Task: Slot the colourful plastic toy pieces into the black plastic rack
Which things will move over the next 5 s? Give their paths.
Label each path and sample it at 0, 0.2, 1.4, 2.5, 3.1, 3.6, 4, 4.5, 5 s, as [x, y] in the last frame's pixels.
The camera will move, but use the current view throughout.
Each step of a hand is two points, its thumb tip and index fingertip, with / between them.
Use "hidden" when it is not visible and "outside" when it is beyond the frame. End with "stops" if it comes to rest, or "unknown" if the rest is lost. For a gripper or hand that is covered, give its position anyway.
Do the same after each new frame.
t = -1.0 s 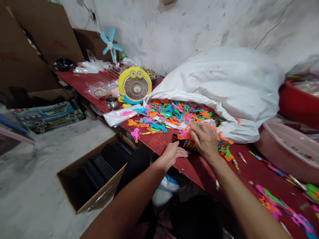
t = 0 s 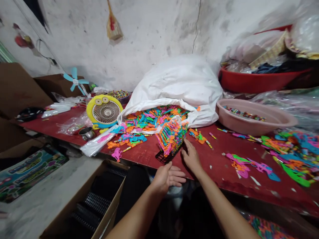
black plastic rack filled with colourful toy pieces: [170, 141] [172, 143] [181, 146] [180, 147] [179, 145] [178, 144] [178, 143] [180, 146] [180, 146]
orange and green toy gun pieces: [198, 136] [198, 136] [224, 147] [209, 158] [196, 151] hidden hidden hidden hidden
left hand: [171, 162]/[180, 171] [170, 164]/[174, 173] [207, 182]/[205, 169] [180, 166]/[183, 165] [182, 162]/[185, 157] [201, 152]/[202, 148] [199, 156]/[201, 146] [155, 144]/[158, 132] [154, 144]/[161, 131]
right hand: [183, 150]/[182, 139] [187, 150]/[184, 141] [217, 158]/[221, 155] [198, 163]/[199, 169] [192, 161]/[194, 166] [193, 162]/[193, 163] [193, 163]/[193, 164] [195, 164]/[194, 159] [194, 164]/[194, 160]

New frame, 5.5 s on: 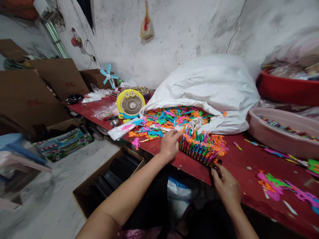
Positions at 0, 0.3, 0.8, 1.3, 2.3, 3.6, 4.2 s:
left hand: [175, 141]/[184, 133] [176, 142]/[186, 135] [177, 143]/[187, 136] [179, 144]/[189, 139] [186, 148]/[197, 142] [197, 150]/[205, 144] [203, 151]/[211, 145]

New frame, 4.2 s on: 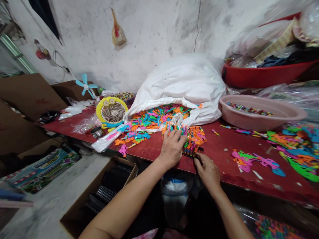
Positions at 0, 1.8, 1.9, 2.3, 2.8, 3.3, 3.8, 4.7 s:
left hand: [182, 144]/[188, 137] [189, 148]/[199, 142] [189, 149]/[200, 142] [188, 150]/[200, 142] [190, 154]/[202, 146] [182, 168]/[192, 162] [184, 167]/[190, 162] [214, 174]/[209, 165]
right hand: [196, 159]/[194, 154] [231, 165]/[228, 160] [242, 168]/[240, 162] [260, 171]/[257, 165] [249, 156]/[247, 155] [262, 140]/[256, 133] [257, 136]/[258, 136] [221, 180]/[218, 171]

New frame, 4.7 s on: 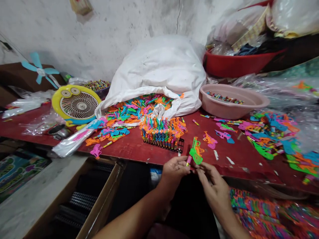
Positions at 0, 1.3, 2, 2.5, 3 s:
green and orange toy gun pieces: [195, 154] [192, 148] [190, 140] [201, 138] [204, 140]
left hand: [193, 168]/[189, 158] [187, 165]/[189, 162] [158, 156]/[161, 152] [158, 156]/[160, 153] [160, 155]/[161, 152]
right hand: [199, 172]/[197, 163] [185, 160]/[187, 161] [181, 147]/[185, 151] [190, 143]/[192, 147] [193, 144]/[192, 148]

